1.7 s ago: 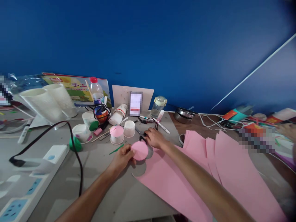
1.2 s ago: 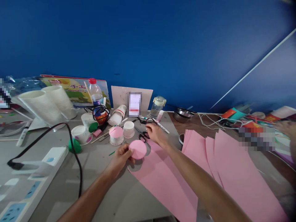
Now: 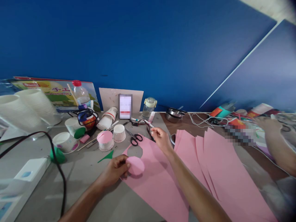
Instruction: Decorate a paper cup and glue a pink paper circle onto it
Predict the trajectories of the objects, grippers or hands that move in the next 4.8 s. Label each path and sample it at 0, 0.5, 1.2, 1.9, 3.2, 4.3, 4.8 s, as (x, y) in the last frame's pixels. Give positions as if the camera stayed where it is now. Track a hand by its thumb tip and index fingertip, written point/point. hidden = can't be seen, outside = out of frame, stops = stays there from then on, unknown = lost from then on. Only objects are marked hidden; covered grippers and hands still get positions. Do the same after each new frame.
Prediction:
pink paper circle: (135, 165) (133, 162) (130, 156) (118, 146) (127, 159) (129, 153) (128, 150)
black-handled scissors: (133, 137) (133, 137) (139, 137) (139, 145) (138, 149) (140, 146) (140, 145)
left hand: (133, 165)/(130, 167) (131, 162)/(127, 164) (128, 157)/(125, 160) (116, 147)/(115, 149) (125, 153)/(121, 160) (128, 156)/(124, 158) (127, 154)/(125, 158)
right hand: (153, 132)/(150, 130) (144, 132)/(140, 132) (139, 139)/(139, 138) (136, 151)/(133, 145) (132, 156)/(133, 146) (134, 150)/(137, 143) (134, 150)/(137, 143)

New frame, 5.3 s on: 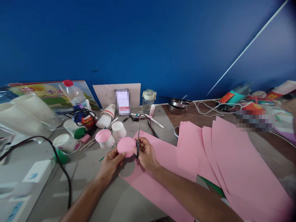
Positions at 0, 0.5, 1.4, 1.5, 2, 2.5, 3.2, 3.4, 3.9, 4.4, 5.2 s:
pink paper circle: (126, 147) (126, 145) (112, 138) (113, 138) (110, 137) (113, 138) stops
black-handled scissors: (138, 143) (137, 143) (125, 158) stops
left hand: (126, 151)/(125, 153) (126, 151)/(126, 152) (115, 144)/(114, 147) (115, 144)/(114, 148) (114, 143)/(112, 146) (116, 143)/(115, 147) stops
right hand: (132, 148)/(135, 140) (131, 149)/(134, 141) (126, 168)/(124, 160) (126, 168)/(123, 160) (125, 169)/(122, 162) (125, 169)/(123, 162) (125, 168)/(122, 162) (125, 167)/(122, 161) (126, 167)/(122, 162) (126, 167)/(123, 163) (127, 167)/(124, 164)

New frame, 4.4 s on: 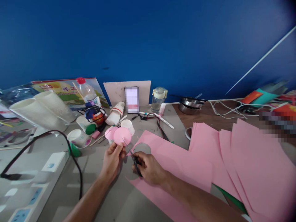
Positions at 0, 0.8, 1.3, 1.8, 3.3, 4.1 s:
pink paper circle: (123, 136) (123, 137) (123, 136) (123, 136) (120, 136) (131, 141)
black-handled scissors: (133, 156) (133, 156) (133, 156) (133, 156) (152, 143) (147, 140)
left hand: (125, 142)/(123, 146) (125, 142)/(124, 146) (125, 141)/(124, 146) (125, 142)/(123, 146) (122, 141)/(121, 145) (132, 146)/(131, 151)
right hand: (134, 166)/(131, 162) (135, 166)/(132, 163) (133, 166)/(133, 164) (134, 166)/(133, 164) (149, 144)/(149, 140) (145, 144)/(142, 139)

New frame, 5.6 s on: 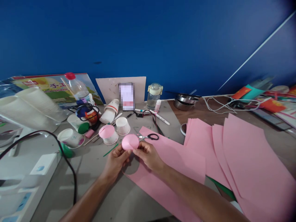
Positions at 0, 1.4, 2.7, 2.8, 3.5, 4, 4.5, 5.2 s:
pink paper circle: (130, 142) (132, 145) (130, 151) (130, 152) (131, 157) (132, 157) (133, 167) (132, 159)
left hand: (134, 149)/(131, 148) (134, 151)/(134, 153) (127, 147)/(125, 152) (128, 148)/(126, 153) (131, 155)/(132, 155) (133, 157)/(134, 154) (130, 155)/(134, 160) (133, 159)/(135, 158)
right hand: (132, 151)/(135, 150) (134, 151)/(137, 152) (133, 152)/(142, 155) (133, 154)/(141, 156) (132, 157)/(141, 157) (134, 156)/(141, 156) (136, 165)/(142, 163) (145, 139)/(145, 142)

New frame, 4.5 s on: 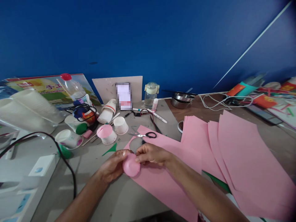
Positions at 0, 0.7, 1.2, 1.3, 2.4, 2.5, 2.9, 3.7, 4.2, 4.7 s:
pink paper circle: (131, 165) (130, 157) (121, 148) (121, 147) (120, 147) (120, 147) (120, 147) (117, 146) stops
black-handled scissors: (145, 136) (144, 138) (144, 137) (144, 137) (143, 138) (143, 138) (143, 137) (137, 148) (130, 154) (129, 153)
left hand: (128, 153)/(132, 159) (131, 157)/(133, 156) (122, 147)/(121, 145) (121, 146)/(120, 143) (121, 145)/(117, 144) (121, 145)/(118, 143) (120, 145)/(117, 143) (117, 144)/(113, 143) (116, 143)/(111, 145) (117, 144)/(111, 148)
right hand: (134, 163)/(140, 161) (143, 137)/(143, 141) (144, 143)/(146, 139) (145, 144)/(146, 138) (147, 145)/(147, 140) (147, 145)/(147, 140) (148, 141)/(146, 139) (133, 158)/(131, 145) (129, 165)/(127, 157) (129, 164)/(126, 157)

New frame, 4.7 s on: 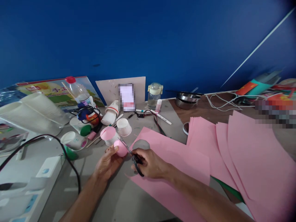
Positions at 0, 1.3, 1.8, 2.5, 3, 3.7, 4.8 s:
pink paper circle: (120, 148) (120, 149) (121, 150) (126, 157) (126, 153) stops
black-handled scissors: (133, 156) (136, 157) (140, 152) (149, 137) (148, 138) stops
left hand: (120, 146)/(114, 150) (121, 147)/(117, 145) (122, 148)/(118, 146) (128, 151)/(127, 150) (123, 149)/(122, 148) (123, 148)/(124, 146) (126, 146)/(125, 140)
right hand: (133, 168)/(130, 160) (136, 165)/(136, 163) (141, 159)/(138, 158) (152, 143)/(150, 137) (150, 144)/(152, 147) (134, 158)/(130, 147) (156, 107)/(154, 108)

